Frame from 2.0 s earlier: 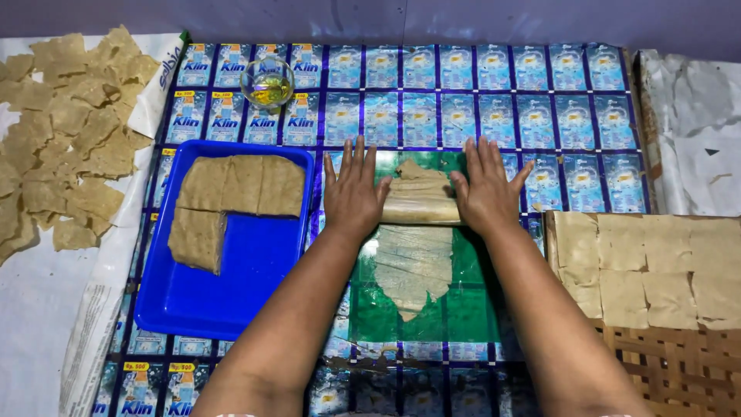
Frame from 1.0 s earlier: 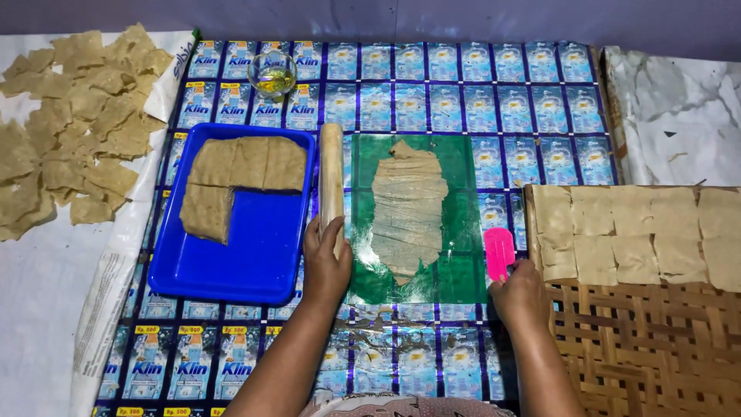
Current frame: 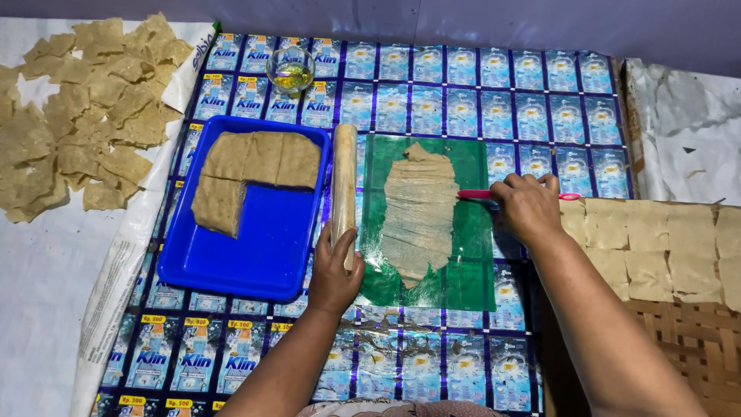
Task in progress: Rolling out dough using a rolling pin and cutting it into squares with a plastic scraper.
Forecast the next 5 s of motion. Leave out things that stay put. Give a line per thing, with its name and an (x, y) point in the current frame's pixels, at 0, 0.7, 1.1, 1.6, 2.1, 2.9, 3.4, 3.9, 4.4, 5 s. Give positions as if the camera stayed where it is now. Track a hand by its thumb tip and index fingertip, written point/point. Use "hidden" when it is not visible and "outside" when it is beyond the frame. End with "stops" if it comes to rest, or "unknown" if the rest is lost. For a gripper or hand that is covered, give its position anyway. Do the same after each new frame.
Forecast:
pink plastic scraper: (477, 195) (449, 194) (428, 194) (444, 202) (466, 264) (469, 276) (468, 275) (466, 277) (450, 273) (450, 256)
right hand: (499, 200)/(499, 202) (467, 196)/(470, 198) (443, 198)/(446, 198) (464, 212)/(465, 210) (461, 282)/(471, 289) (462, 293)/(467, 304) (462, 294)/(468, 308) (461, 297)/(468, 302) (446, 296)/(453, 298) (445, 277)/(453, 280)

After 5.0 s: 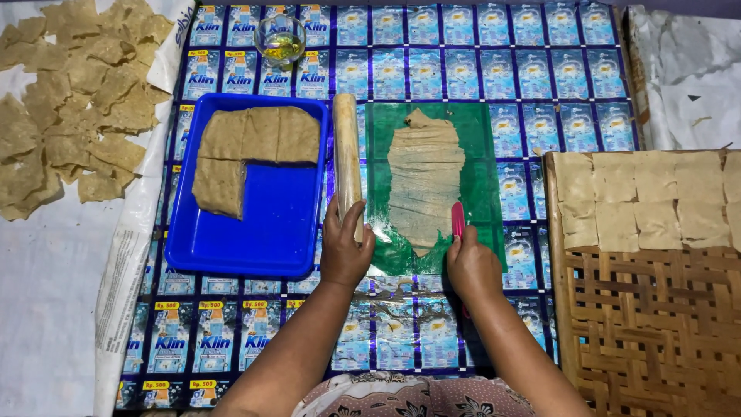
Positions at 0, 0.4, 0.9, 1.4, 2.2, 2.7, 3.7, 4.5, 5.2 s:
pink plastic scraper: (459, 220) (457, 204) (454, 173) (435, 209) (418, 227) (416, 200) (461, 206) (430, 178) (422, 170)
right hand: (455, 242)/(463, 244) (454, 223)/(462, 226) (453, 191)/(460, 193) (433, 230)/(441, 234) (414, 251)/(423, 251) (414, 220)/(422, 222) (492, 213)/(490, 210) (433, 198)/(441, 206) (421, 191)/(430, 197)

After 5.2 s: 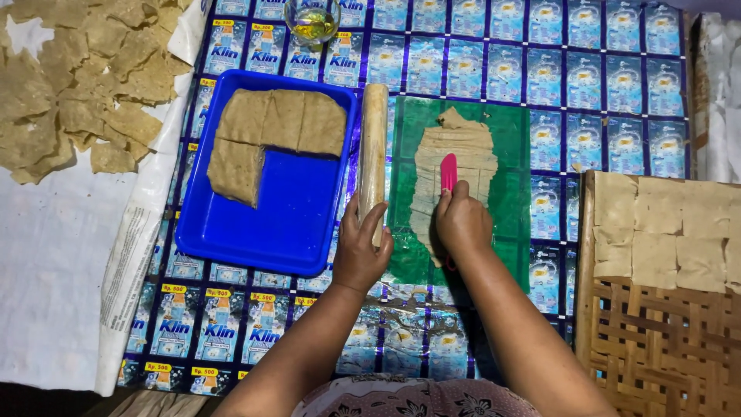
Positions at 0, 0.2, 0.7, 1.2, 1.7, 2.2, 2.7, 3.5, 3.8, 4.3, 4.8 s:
pink plastic scraper: (449, 173) (451, 173) (455, 173) (451, 174) (451, 184) (451, 207) (471, 225) (451, 220) (448, 237) (467, 254) (511, 229)
right hand: (446, 194)/(454, 201) (446, 195)/(455, 201) (451, 195)/(459, 201) (448, 196)/(455, 203) (446, 205)/(455, 212) (445, 230)/(454, 236) (467, 246)/(475, 253) (446, 244)/(455, 250) (443, 261)/(453, 266) (463, 278)/(472, 285) (537, 246)/(534, 242)

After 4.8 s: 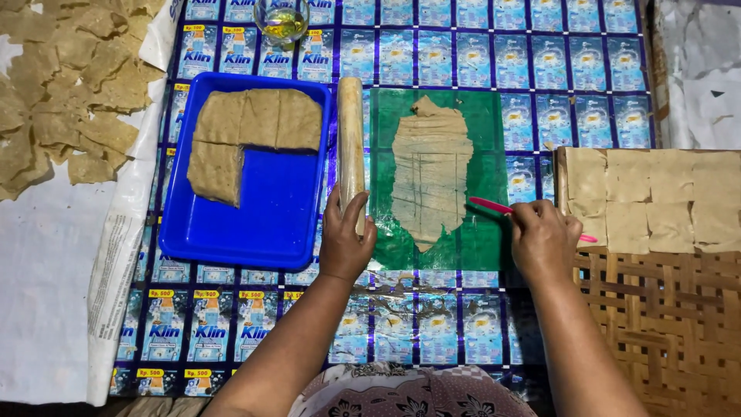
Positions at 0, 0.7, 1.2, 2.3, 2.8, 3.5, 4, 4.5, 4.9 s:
pink plastic scraper: (490, 205) (472, 201) (431, 205) (478, 207) (487, 150) (436, 238) (408, 226) (474, 160) (475, 149)
folded dough trimming: hidden hidden hidden hidden hidden (434, 216) (398, 228) (414, 220) (414, 220)
right hand: (515, 219)/(512, 215) (499, 204)/(496, 205) (458, 209)/(452, 206) (491, 233)/(482, 214) (499, 173)/(495, 166) (440, 250)/(443, 253) (433, 253)/(423, 227) (499, 175)/(494, 171) (500, 157)/(495, 154)

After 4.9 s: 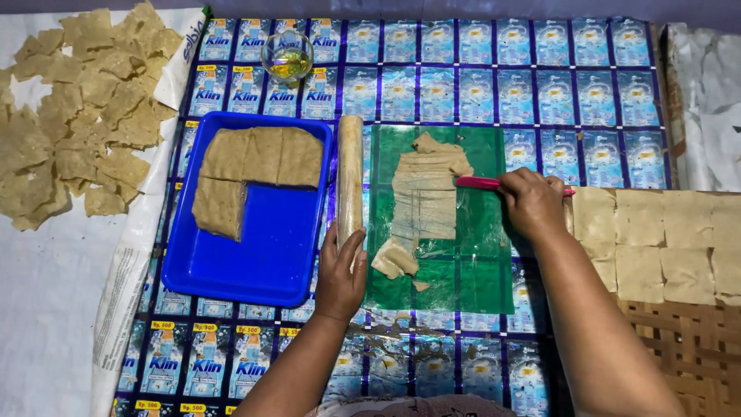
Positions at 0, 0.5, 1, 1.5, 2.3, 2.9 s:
pink plastic scraper: (478, 183) (438, 167) (485, 182) (463, 188) (435, 211) (480, 219)
rolled dough sheet: (426, 176) (421, 161) (428, 158) stops
cut dough square: hidden (437, 214) (437, 214) (437, 214) (423, 220) (428, 229)
left hand: (364, 253)/(366, 231) (363, 254)/(365, 232) (356, 250)/(352, 222) (408, 199)/(422, 199) (386, 195)/(417, 202) (420, 219)/(412, 212)
right hand: (504, 192)/(499, 189) (466, 166)/(462, 166) (500, 199)/(505, 202) (482, 203)/(486, 208) (465, 237)/(458, 221) (484, 260)/(501, 235)

